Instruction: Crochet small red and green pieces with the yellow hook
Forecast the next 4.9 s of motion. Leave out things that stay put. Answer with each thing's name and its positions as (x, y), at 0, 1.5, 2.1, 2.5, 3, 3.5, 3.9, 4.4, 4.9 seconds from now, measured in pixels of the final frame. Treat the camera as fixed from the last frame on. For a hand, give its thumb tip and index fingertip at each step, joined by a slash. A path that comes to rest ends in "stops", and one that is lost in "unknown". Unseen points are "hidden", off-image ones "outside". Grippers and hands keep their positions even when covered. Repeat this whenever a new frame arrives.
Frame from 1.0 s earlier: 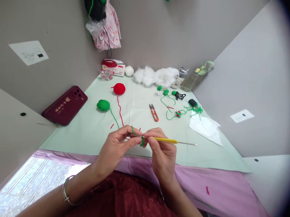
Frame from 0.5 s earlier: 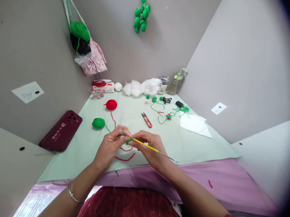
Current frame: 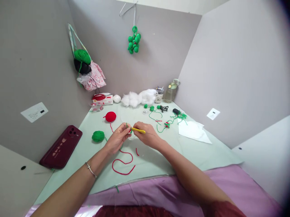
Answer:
yellow crochet hook: (139, 131) (116, 130) (118, 132) (115, 136) (116, 139) (136, 144) (147, 152) (148, 153) (152, 151)
small red and green crochet piece: (131, 131) (113, 130) (115, 132) (114, 132) (115, 133) (124, 141) (132, 151) (132, 152) (135, 157)
orange thread snips: hidden (126, 136) (122, 133) (118, 134) (117, 135) (144, 132) stops
left hand: (133, 127)/(130, 128) (119, 124)/(113, 128) (119, 126)/(114, 128) (119, 127)/(112, 129) (118, 129)/(112, 131) (125, 137)/(122, 137) (134, 149)/(131, 138) (131, 150)/(133, 141) (135, 154)/(130, 139)
right hand: (135, 130)/(134, 133) (127, 131)/(123, 142) (125, 132)/(124, 141) (124, 136)/(122, 141) (125, 136)/(121, 143) (129, 147)/(128, 131) (133, 149)/(130, 149) (135, 151)/(136, 149) (139, 153)/(135, 153)

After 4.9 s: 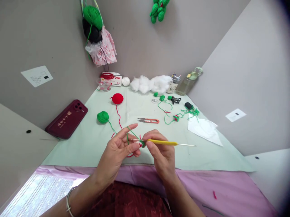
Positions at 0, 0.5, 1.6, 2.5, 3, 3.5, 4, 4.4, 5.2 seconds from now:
yellow crochet hook: (162, 142) (168, 137) (168, 144) (173, 141) (170, 138) (175, 151) (170, 153) (168, 137) (172, 142)
left hand: (142, 141)/(138, 124) (141, 141)/(141, 126) (141, 140)/(141, 126) (140, 138)/(141, 128) stops
right hand: (147, 141)/(142, 140) (157, 138)/(150, 142) (152, 141)/(144, 141) (153, 140)/(146, 139) (158, 138)/(150, 141) (153, 145)/(144, 143) (151, 144)/(144, 140) (154, 137)/(148, 138) (155, 140)/(146, 141)

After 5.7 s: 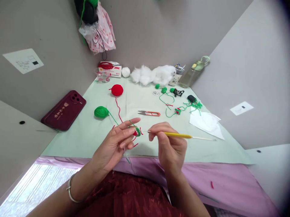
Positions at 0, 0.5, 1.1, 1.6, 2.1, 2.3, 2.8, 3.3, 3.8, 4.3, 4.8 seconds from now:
yellow crochet hook: (177, 135) (172, 130) (163, 162) (151, 164) (169, 131) (172, 132) (171, 154) (172, 136) (168, 137) (166, 136) (173, 134)
small red and green crochet piece: (137, 133) (141, 137) (138, 137) (137, 137) (141, 136) stops
left hand: (139, 130)/(141, 121) (142, 133)/(143, 123) (139, 132)/(143, 122) (144, 134)/(143, 121) (143, 134)/(143, 123) (142, 133)/(142, 122) (141, 135)/(141, 122) (140, 131)/(141, 119) (143, 134)/(143, 121) stops
right hand: (154, 132)/(147, 132) (158, 130)/(151, 134) (147, 144)/(140, 140) (145, 140)/(137, 138) (154, 131)/(147, 131) (158, 132)/(149, 133) (151, 143)/(141, 140) (157, 133)/(148, 135) (150, 134)/(143, 134) (152, 132)/(145, 132) (157, 134)/(148, 134)

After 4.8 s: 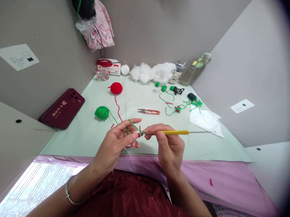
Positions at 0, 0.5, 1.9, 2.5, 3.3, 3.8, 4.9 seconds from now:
yellow crochet hook: (174, 133) (167, 151) (150, 160) (157, 155) (169, 136) (168, 134) (153, 163)
right hand: (157, 132)/(148, 132) (149, 137)/(141, 134) (143, 141)/(135, 137) (147, 136)/(140, 131) (152, 133)/(146, 131) (153, 131)/(147, 130) (144, 142)/(136, 137)

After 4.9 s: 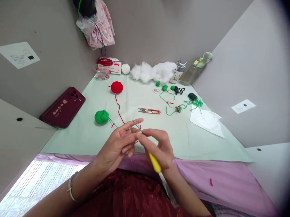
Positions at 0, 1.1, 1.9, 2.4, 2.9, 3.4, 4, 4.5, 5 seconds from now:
yellow crochet hook: (154, 162) (145, 145) (111, 200) (115, 173) (123, 153) (130, 136) (159, 140) (162, 138) (164, 129)
small red and green crochet piece: (140, 134) (120, 146) (95, 187) (89, 164) (95, 151) (100, 139) (138, 136) (140, 136) (140, 137)
green yarn ball: (101, 117) (101, 117) hidden hidden (176, 99) (119, 72) stops
left hand: (143, 131)/(143, 119) (123, 138)/(120, 142) (90, 184)/(99, 177) (86, 155)/(89, 159) unknown
right hand: (144, 141)/(137, 136) (129, 137)/(122, 129) (110, 89)/(105, 79) (163, 96)/(161, 92) (166, 103)/(166, 97) (119, 136)/(109, 114) (141, 134)/(137, 132) (144, 134)/(140, 132) (154, 127)/(146, 130)

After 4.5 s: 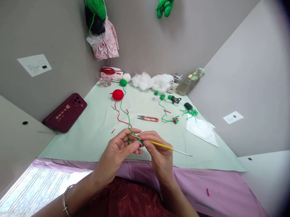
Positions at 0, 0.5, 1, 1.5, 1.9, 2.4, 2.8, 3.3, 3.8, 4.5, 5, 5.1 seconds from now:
yellow crochet hook: (160, 145) (162, 137) (168, 140) (148, 174) (163, 148) (172, 142) (172, 145) (172, 146) (166, 151) (161, 168) (164, 148) (157, 160)
small red and green crochet piece: (140, 143) (140, 144) (139, 145) (136, 144) (139, 142) (133, 137) (136, 140) (136, 141) (140, 143) (137, 143) (140, 143) (137, 142)
left hand: (141, 140)/(141, 133) (140, 141)/(140, 133) (138, 141)/(139, 134) (140, 142)/(138, 130) (141, 141)/(141, 129) (134, 133)/(134, 126) (139, 137)/(137, 136) (139, 138)/(137, 138) (143, 140)/(138, 122) (143, 144)/(137, 123) (143, 142)/(141, 126) (144, 141)/(141, 126)
right hand: (144, 141)/(141, 138) (153, 135)/(145, 137) (157, 139)/(147, 141) (141, 153)/(133, 147) (146, 142)/(139, 141) (161, 137)/(154, 138) (156, 140)/(148, 140) (155, 141)/(148, 141) (150, 144)/(144, 143) (144, 150)/(136, 146) (147, 142)/(140, 141) (144, 145)/(137, 141)

